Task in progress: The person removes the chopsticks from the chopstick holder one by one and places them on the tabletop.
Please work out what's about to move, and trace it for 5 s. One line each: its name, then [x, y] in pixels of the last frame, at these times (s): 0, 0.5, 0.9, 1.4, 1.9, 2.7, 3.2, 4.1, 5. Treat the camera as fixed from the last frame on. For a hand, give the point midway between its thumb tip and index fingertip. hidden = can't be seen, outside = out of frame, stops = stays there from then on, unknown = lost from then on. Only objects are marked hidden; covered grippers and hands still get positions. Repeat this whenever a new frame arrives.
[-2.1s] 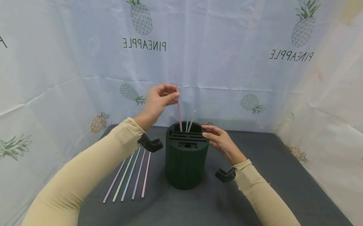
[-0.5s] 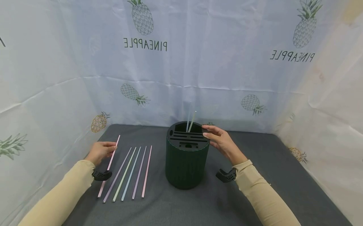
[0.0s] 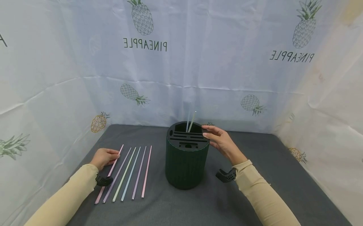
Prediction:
pale green chopstick: [189, 131] [189, 131] [189, 131] [189, 131] [189, 131] [189, 131] [190, 131] [187, 127] [116, 103]
left hand: [116, 157] [118, 160] [118, 161] [118, 161] [127, 142] [184, 113] [192, 123] [189, 114] [109, 81]

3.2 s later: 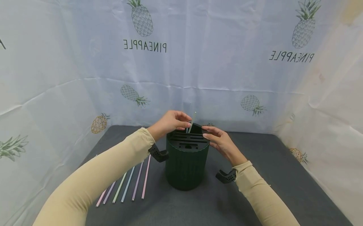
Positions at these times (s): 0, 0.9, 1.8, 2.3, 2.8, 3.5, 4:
pale green chopstick: [189, 131] [187, 127] [115, 104] [104, 148] [104, 170] [104, 176] [104, 178]
left hand: [192, 124] [188, 114] [108, 82] [107, 127] [110, 152] [112, 161] [113, 162]

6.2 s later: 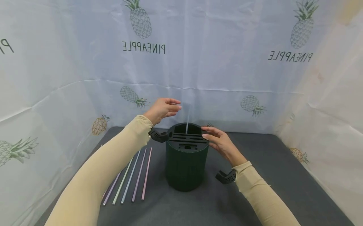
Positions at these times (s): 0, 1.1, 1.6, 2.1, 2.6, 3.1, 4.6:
light blue chopstick: [187, 131] [186, 126] [160, 98] [110, 123] [97, 155] [96, 174] [98, 182]
left hand: [180, 105] [187, 109] [149, 69] [112, 96] [103, 132] [103, 153] [107, 164]

